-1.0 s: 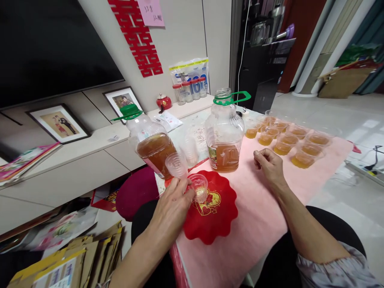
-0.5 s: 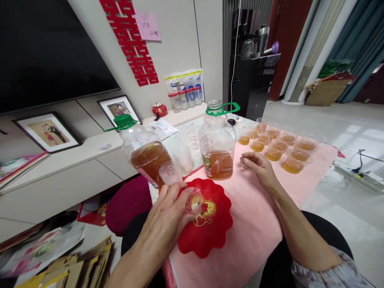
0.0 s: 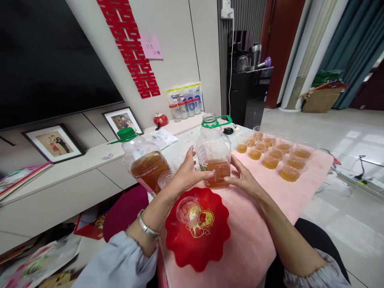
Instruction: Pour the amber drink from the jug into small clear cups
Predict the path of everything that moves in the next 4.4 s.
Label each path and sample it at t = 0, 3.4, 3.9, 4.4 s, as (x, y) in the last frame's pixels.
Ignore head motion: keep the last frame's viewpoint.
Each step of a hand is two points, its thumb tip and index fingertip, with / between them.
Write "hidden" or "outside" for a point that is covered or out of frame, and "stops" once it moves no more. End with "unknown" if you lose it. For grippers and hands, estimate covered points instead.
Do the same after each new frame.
open clear jug with green handle: (214, 156) (268, 207) (262, 208) (262, 208)
right hand: (223, 174)/(224, 153) (289, 230)/(262, 179) unknown

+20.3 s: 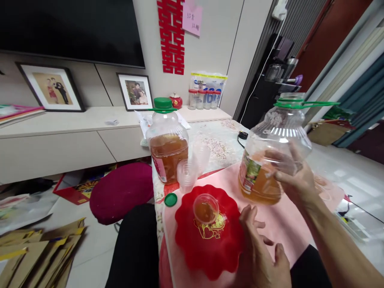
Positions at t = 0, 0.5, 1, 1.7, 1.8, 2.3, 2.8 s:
open clear jug with green handle: (273, 154) (239, 153) stops
small clear plastic cup: (206, 210) (206, 210) (206, 210) (207, 210) (204, 210) (202, 209) (221, 218)
right hand: (274, 167)/(284, 142) (243, 159)/(247, 146) (248, 168)/(250, 152) (257, 175)/(252, 177) (254, 181)/(250, 186) (238, 203)/(234, 205) (239, 209)/(238, 216)

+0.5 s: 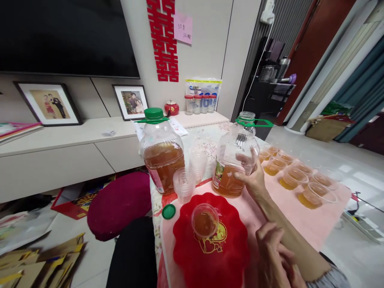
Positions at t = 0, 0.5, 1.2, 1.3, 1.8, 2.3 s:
small clear plastic cup: (205, 222) (205, 222) (206, 222) (203, 221) (202, 219) (222, 229)
right hand: (242, 163)/(245, 150) (247, 173)/(248, 156) (257, 180)/(253, 182) (254, 187)/(250, 192) (238, 212)/(234, 214) (239, 219)/(239, 226)

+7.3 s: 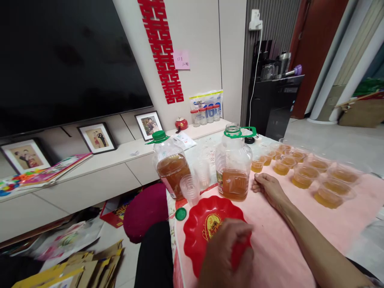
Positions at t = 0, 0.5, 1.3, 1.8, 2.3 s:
left hand: (247, 252)/(253, 231) (199, 173)/(203, 167) (205, 176)/(201, 171) (204, 171)/(199, 168) (200, 163)/(196, 164)

